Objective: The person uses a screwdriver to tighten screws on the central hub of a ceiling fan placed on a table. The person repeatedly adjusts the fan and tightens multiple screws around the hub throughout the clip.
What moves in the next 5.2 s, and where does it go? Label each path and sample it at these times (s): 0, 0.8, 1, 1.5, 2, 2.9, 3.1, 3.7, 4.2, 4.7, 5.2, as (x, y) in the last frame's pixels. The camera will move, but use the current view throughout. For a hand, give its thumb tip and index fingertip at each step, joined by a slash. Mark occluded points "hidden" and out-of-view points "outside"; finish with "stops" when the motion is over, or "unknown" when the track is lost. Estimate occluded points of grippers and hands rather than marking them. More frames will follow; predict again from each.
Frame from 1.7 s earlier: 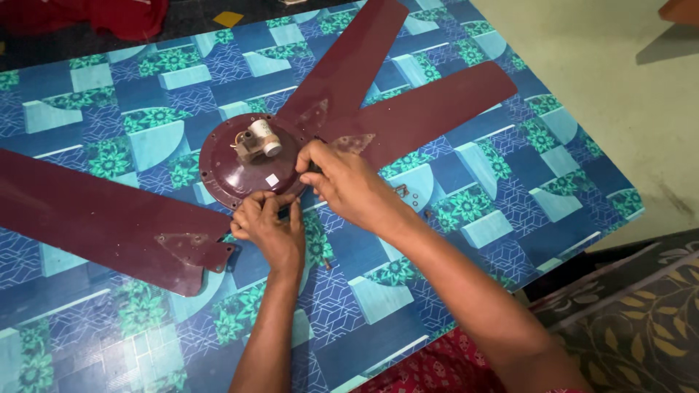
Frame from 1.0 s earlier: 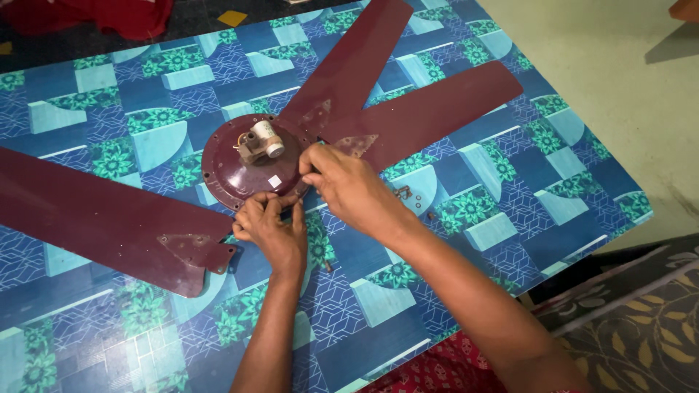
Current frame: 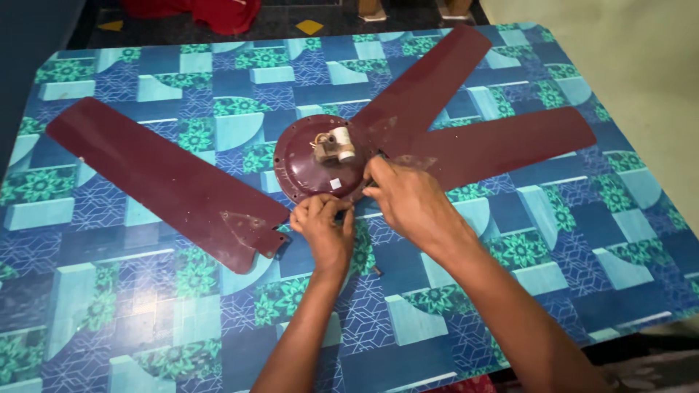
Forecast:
dark-handled screwdriver: (365, 182) (362, 185) (365, 183) (374, 182) (380, 190) (387, 207) (385, 205) (382, 204) (388, 202) (400, 199) (401, 196)
left hand: (352, 211)/(347, 205) (350, 210)/(346, 205) (349, 208)/(344, 203) (335, 205)/(333, 198) (304, 197)/(281, 167) (308, 190)/(292, 173) (309, 186)/(291, 175) (322, 186)/(279, 174) (319, 184)/(286, 173) (317, 191)/(287, 179) (333, 211)/(324, 206)
right hand: (366, 188)/(375, 175) (363, 188)/(370, 176) (367, 188)/(374, 172) (384, 182)/(394, 167) (400, 194)/(404, 183) (406, 210)/(410, 202) (405, 210)/(410, 201) (402, 207)/(406, 199) (404, 208)/(412, 199) (412, 203)/(421, 193) (413, 200)/(424, 192)

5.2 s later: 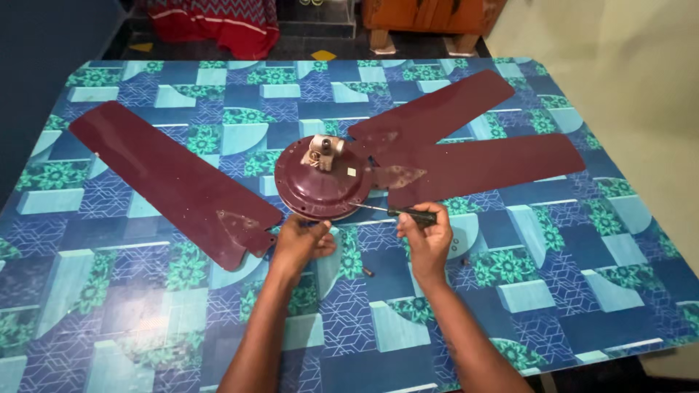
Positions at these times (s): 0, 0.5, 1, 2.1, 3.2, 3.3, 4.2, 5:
dark-handled screwdriver: (393, 211) (391, 212) (390, 211) (392, 214) (387, 214) (388, 213) (366, 189) (351, 196)
left hand: (327, 223)/(320, 218) (308, 212)/(275, 197) (305, 208)/(283, 199) (317, 210)/(318, 205) (329, 214)/(327, 198) (320, 210)/(321, 202) (328, 217)/(322, 206) (334, 225)/(323, 211)
right hand: (404, 216)/(416, 208) (403, 217)/(416, 208) (402, 217)/(414, 208) (404, 219)/(415, 212) (400, 219)/(411, 211) (400, 220)/(412, 211) (368, 195)/(372, 182) (357, 203)/(355, 187)

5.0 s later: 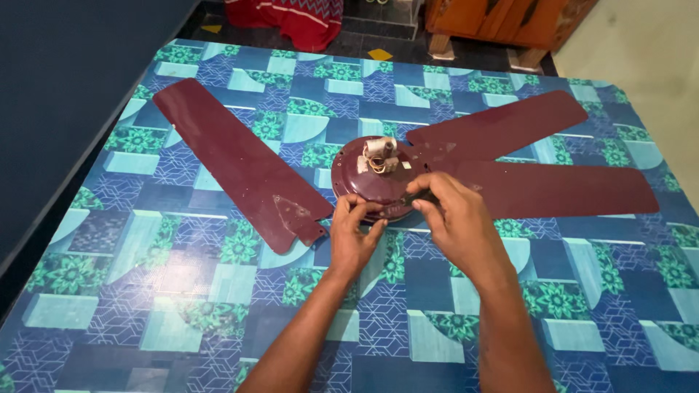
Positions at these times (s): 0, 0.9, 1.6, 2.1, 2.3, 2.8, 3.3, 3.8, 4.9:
dark-handled screwdriver: (413, 198) (406, 187) (430, 205) (427, 211) (421, 211) (418, 209) (423, 211) (426, 209) (427, 202)
right hand: (417, 205)/(418, 190) (406, 194)/(404, 176) (456, 202)/(467, 188) (442, 216)/(456, 201) (436, 216)/(447, 199) (421, 215)/(446, 188) (426, 216)/(449, 195) (428, 212)/(447, 194) (425, 207)/(448, 188)

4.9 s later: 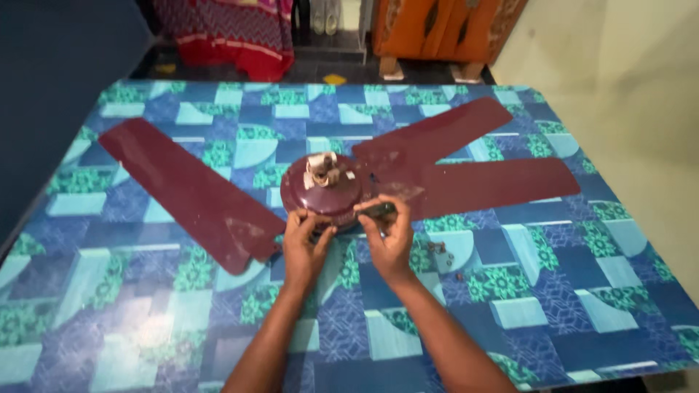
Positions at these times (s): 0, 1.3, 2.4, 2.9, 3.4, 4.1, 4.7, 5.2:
dark-handled screwdriver: (364, 213) (354, 205) (350, 215) (347, 219) (346, 221) (349, 219) (348, 218) (352, 213)
right hand: (363, 218)/(381, 198) (349, 207)/(366, 178) (355, 219)/(365, 194) (361, 219)/(364, 202) (352, 224)/(360, 205) (358, 218)/(358, 203) (360, 219)/(364, 201) (363, 215)/(367, 194)

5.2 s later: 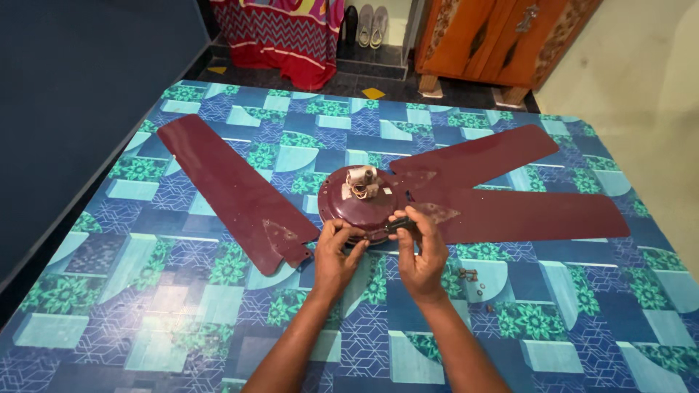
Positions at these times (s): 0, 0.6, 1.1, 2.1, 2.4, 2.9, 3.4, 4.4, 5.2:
dark-handled screwdriver: (390, 226) (392, 223) (392, 220) (377, 224) (374, 225) (378, 220) (375, 224) (374, 233) (372, 239)
right hand: (401, 228)/(408, 208) (393, 227)/(405, 207) (399, 218)/(402, 200) (392, 222)/(370, 203) (378, 221)/(376, 202) (379, 220)/(374, 200) (383, 222)/(379, 202) (393, 237)/(372, 220) (393, 243)/(374, 231)

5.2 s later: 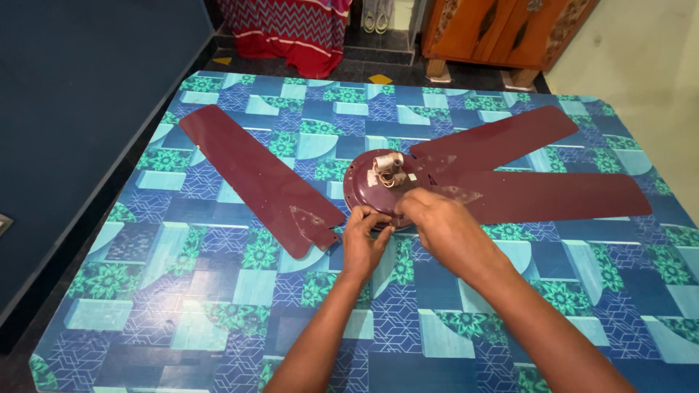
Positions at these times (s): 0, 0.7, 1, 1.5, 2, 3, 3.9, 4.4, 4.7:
right hand: (421, 220)/(402, 209) (420, 218)/(401, 206) (416, 213)/(404, 203) (415, 212)/(405, 204) (413, 211)/(402, 203) (410, 210)/(405, 196) (418, 212)/(407, 194) (405, 204)/(399, 187) (411, 205)/(399, 186)

